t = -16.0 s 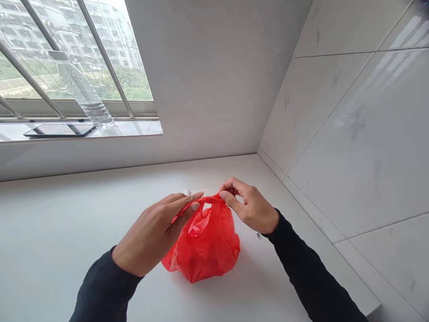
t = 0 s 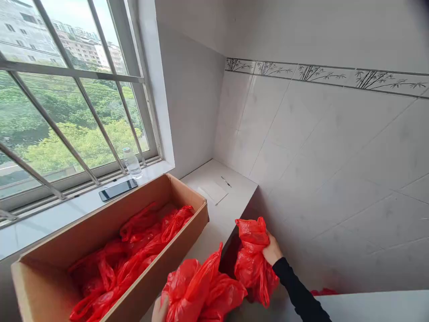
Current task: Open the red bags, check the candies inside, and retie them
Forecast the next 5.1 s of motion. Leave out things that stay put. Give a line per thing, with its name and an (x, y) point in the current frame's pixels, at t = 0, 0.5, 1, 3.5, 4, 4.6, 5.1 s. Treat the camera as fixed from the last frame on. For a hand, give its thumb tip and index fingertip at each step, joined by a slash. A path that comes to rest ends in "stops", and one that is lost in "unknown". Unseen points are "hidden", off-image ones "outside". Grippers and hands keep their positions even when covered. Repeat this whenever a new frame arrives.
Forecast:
bunch of tied red bags: (253, 259) (222, 188) (209, 160) hidden hidden hidden hidden

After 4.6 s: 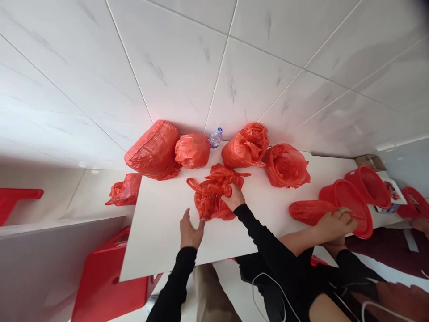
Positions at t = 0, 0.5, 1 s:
small bunch of knotted red bags: (217, 194) (221, 207) (222, 215)
left hand: (201, 218)/(191, 211) (212, 216)/(207, 212) (219, 231)/(211, 223)
right hand: (223, 190)/(226, 185) (227, 188)/(228, 183) (234, 197)/(236, 193)

